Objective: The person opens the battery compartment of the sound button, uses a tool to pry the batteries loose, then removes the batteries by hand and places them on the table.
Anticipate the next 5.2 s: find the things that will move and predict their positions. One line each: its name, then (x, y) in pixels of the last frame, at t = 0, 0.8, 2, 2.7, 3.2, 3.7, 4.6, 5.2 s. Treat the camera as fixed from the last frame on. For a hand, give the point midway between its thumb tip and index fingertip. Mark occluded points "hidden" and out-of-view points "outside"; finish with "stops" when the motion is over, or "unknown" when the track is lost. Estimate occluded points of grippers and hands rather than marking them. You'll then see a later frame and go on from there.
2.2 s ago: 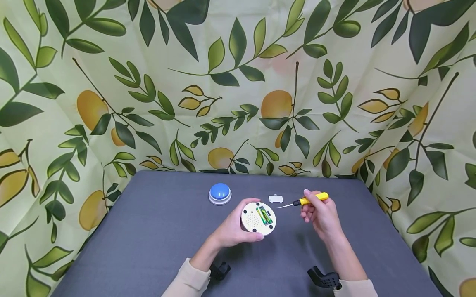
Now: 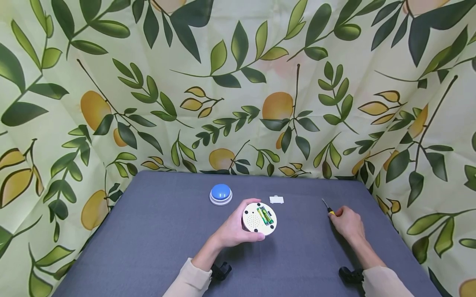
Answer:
right hand: (339, 218) (318, 207) (282, 220) (274, 223) stops

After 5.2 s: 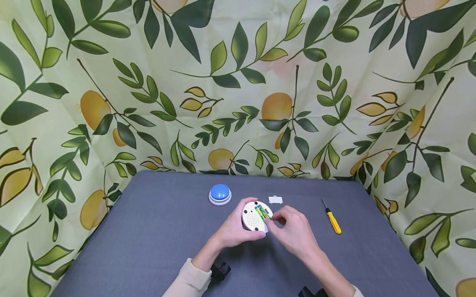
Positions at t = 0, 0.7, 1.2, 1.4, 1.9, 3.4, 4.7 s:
green and gold battery: (264, 212) (264, 212) (264, 212) (264, 212) (268, 213) (283, 209) (279, 209)
right hand: (272, 224) (273, 224) (270, 221) (270, 221) (275, 217) (289, 210) (286, 212)

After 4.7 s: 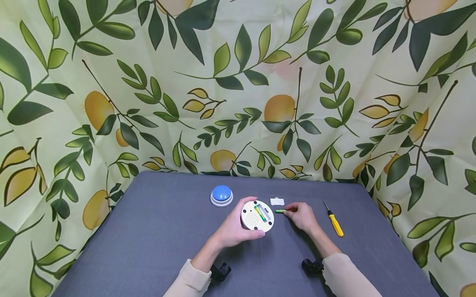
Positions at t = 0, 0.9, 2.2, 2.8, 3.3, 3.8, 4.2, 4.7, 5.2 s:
green and gold battery: (261, 214) (261, 214) (263, 217) (263, 217) (265, 218) (268, 215) (271, 216) (281, 215) (285, 215)
right hand: (288, 214) (280, 204) (262, 214) (263, 214) (269, 211) (275, 213) (280, 216) (290, 217) (291, 218)

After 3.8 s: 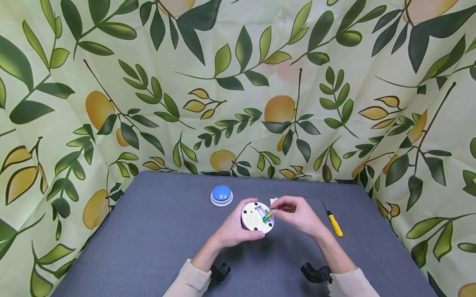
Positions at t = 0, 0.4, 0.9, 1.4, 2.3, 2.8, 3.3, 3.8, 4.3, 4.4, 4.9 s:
white sound button with open battery compartment: (257, 219) (256, 217) (256, 216) (256, 216) (256, 216) (257, 216) (257, 216) (257, 215) (256, 213) (256, 213) (268, 213)
green and gold battery: (269, 214) (271, 215) (281, 215) (285, 215) (281, 216) stops
right hand: (275, 213) (280, 216) (289, 217) (291, 218) (289, 218) (290, 218) (292, 217) (285, 218) (270, 223) (268, 222) (277, 218)

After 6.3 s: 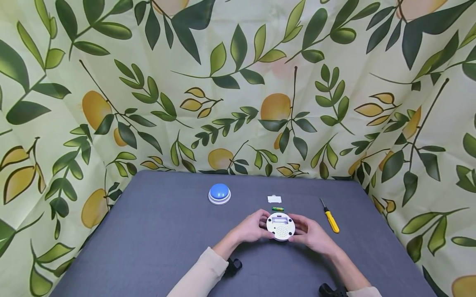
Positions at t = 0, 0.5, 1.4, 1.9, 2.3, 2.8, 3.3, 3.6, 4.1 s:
white sound button with open battery compartment: (280, 226) (284, 228) (290, 229) stops
left hand: (276, 229) (279, 229) (255, 217) (233, 203) (220, 198) (214, 194) (213, 192) (215, 195) (217, 196)
right hand: (291, 228) (295, 228) (296, 218) (272, 203) (253, 198) (239, 194) (230, 193) (229, 194) (227, 196)

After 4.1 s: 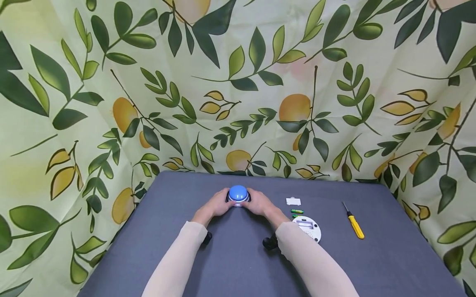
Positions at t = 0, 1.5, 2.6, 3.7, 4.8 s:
blue-topped sound button: (238, 196) (245, 198) (266, 210) (273, 199) (273, 204)
left hand: (235, 196) (241, 200) (263, 212) (267, 197) (266, 200)
right hand: (245, 197) (253, 199) (275, 214) (284, 205) (286, 205)

